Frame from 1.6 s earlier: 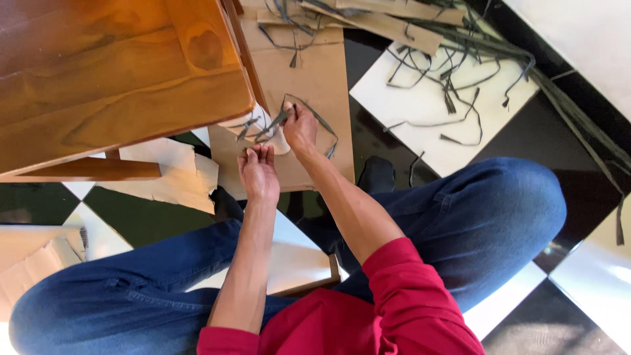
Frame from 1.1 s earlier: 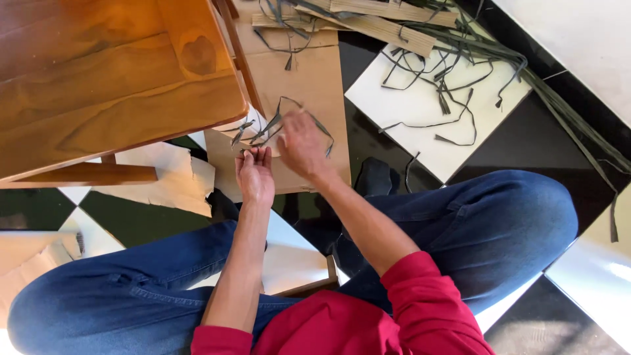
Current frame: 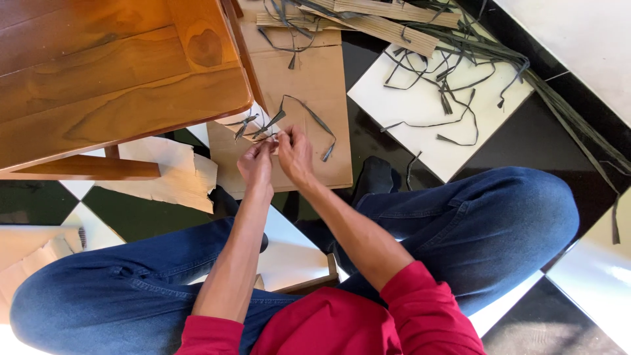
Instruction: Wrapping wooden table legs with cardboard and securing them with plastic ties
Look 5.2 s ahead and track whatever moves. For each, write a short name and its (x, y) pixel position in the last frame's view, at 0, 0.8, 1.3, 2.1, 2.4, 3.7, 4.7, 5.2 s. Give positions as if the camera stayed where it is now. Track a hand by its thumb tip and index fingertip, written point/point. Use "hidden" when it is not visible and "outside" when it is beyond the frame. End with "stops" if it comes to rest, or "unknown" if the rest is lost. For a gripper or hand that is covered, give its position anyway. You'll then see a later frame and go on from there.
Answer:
dark plastic tie: (271, 139) (275, 141) (272, 139) (273, 140) (275, 139) (279, 97) stops
dark plastic tie: (312, 113) (312, 113) (312, 113) (312, 113) (312, 113) (327, 93) (290, 110) (272, 120)
left hand: (272, 138)/(273, 138) (273, 142)/(271, 143) (273, 144)/(270, 143) (271, 146)/(269, 144) (265, 145)/(264, 144) (247, 180)/(247, 185) (237, 133)/(245, 133) (261, 132)/(265, 134)
right hand: (281, 134)/(278, 139) (281, 144)/(275, 147) (279, 138)/(276, 144) (279, 137)/(278, 145) (282, 133)/(281, 139) (334, 116)/(340, 116) (297, 105)/(292, 102) (288, 126)/(286, 128)

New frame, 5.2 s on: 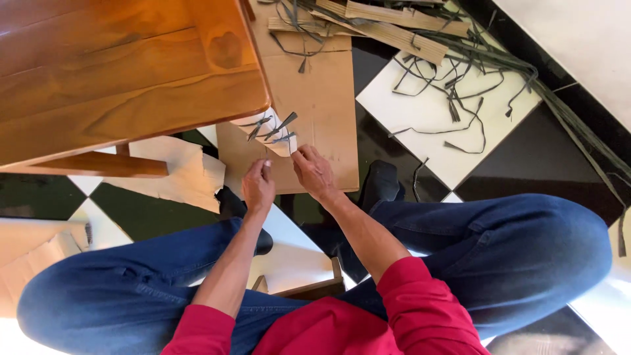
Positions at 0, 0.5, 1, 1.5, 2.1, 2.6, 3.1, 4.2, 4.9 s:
left hand: (268, 161)/(272, 163) (270, 170)/(275, 170) (280, 169)/(284, 171) (283, 166)/(286, 170) (270, 158)/(269, 148) (285, 162)/(284, 166) (282, 153)/(284, 148) (267, 155)/(268, 161) (263, 159)/(264, 162)
right hand: (296, 159)/(294, 161) (286, 155)/(285, 153) (285, 151)/(277, 150) (283, 155)/(273, 153) (276, 156)/(275, 153) (285, 152)/(283, 148) (290, 155)/(291, 150) (306, 134)/(301, 140) (304, 122)/(304, 124)

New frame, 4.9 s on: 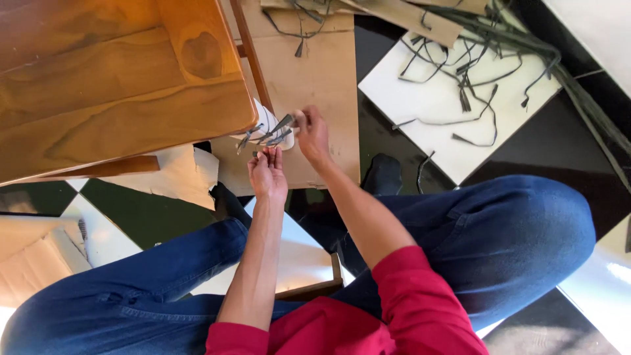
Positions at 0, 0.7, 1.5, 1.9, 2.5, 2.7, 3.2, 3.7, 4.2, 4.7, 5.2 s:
left hand: (257, 152)/(258, 156) (257, 146)/(258, 148) (281, 139)/(277, 139) (279, 137)/(277, 138) (280, 139)/(275, 144) (281, 138)/(277, 143) (283, 140)/(279, 141) (282, 139)/(280, 142) (278, 136)/(277, 139) stops
right hand: (298, 112)/(299, 113) (288, 138)/(285, 136) (288, 135)/(288, 135) (288, 142)/(287, 145) (288, 139)/(285, 144) (288, 139)/(284, 145) (286, 136)/(284, 140) (287, 137)/(288, 137) (286, 144)/(282, 146) stops

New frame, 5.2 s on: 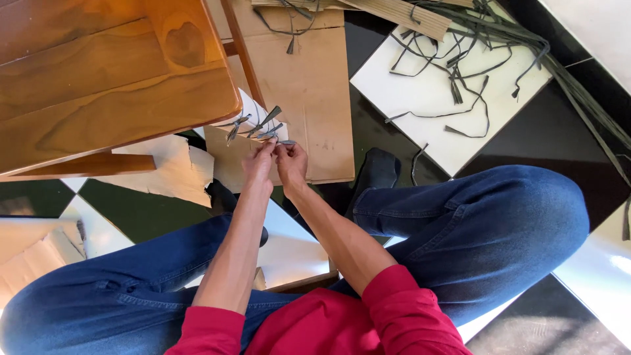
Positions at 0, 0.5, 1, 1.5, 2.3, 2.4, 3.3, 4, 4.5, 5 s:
dark plastic tie: (282, 143) (274, 139) (273, 138) stops
dark plastic tie: (446, 114) (446, 114) (446, 114) (446, 114) (446, 114) (446, 114) (446, 114) (432, 106) (348, 115) (283, 112)
left hand: (270, 141)/(268, 143) (273, 142)/(271, 144) (274, 144)/(272, 141) (264, 147)/(263, 146) (260, 151)/(255, 150) (261, 150)/(257, 149) (249, 159)/(253, 161) (256, 165)/(259, 165) (250, 182)/(250, 178) (217, 175)/(218, 171)
right hand: (279, 146)/(276, 149) (277, 136)/(275, 142) (275, 138)/(276, 143) (282, 131)/(281, 134) (322, 144)/(320, 146) (321, 147)/(318, 149) (336, 135)/(338, 130) (395, 118)/(410, 121) (339, 116)/(338, 111) (285, 129)/(281, 126)

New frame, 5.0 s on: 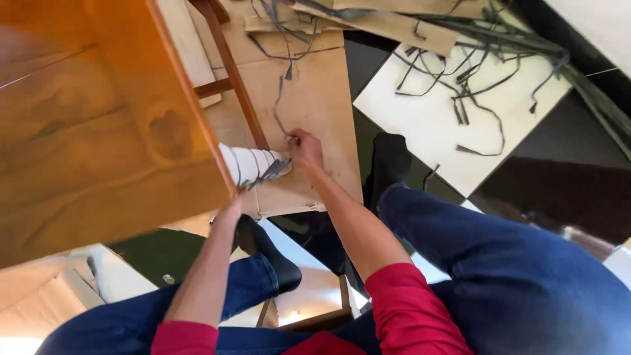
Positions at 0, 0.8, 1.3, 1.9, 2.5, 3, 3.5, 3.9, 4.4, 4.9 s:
dark plastic tie: (286, 133) (269, 167) (256, 179) (259, 180) (261, 182) (260, 177) (264, 175) (270, 171) (273, 170) (270, 176)
left hand: (224, 187)/(225, 182) (238, 185)/(234, 183) (258, 188)/(262, 186) (261, 189)/(267, 185) (267, 184)/(266, 189) (265, 179)/(263, 179) (266, 173)/(265, 176) (255, 182)/(257, 182) (248, 184)/(249, 184) (247, 183)/(248, 182)
right hand: (290, 141)/(286, 138) (283, 166)/(281, 164) (277, 176)/(277, 176) (273, 179)/(271, 174) (271, 182)/(265, 178) (269, 179)/(271, 176) (273, 175)/(272, 174) (293, 160)/(288, 163) (292, 149)/(287, 153) (275, 172)/(275, 170)

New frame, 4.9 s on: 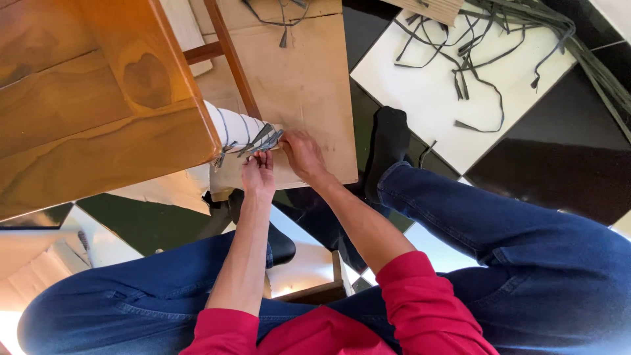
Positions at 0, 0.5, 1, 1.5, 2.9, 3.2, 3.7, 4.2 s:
left hand: (250, 156)/(252, 156) (257, 150)/(258, 154) (280, 140)/(275, 143) (273, 144)/(274, 147) (277, 146)/(275, 144) (274, 145)/(272, 144) (276, 146)/(276, 144) (268, 148)/(267, 151)
right hand: (281, 144)/(280, 142) (282, 140)/(280, 146) (282, 138)/(281, 147) (281, 150)/(279, 154) (279, 141)/(278, 147) (278, 141)/(277, 147) (279, 141)/(279, 148) (291, 131)/(287, 136)

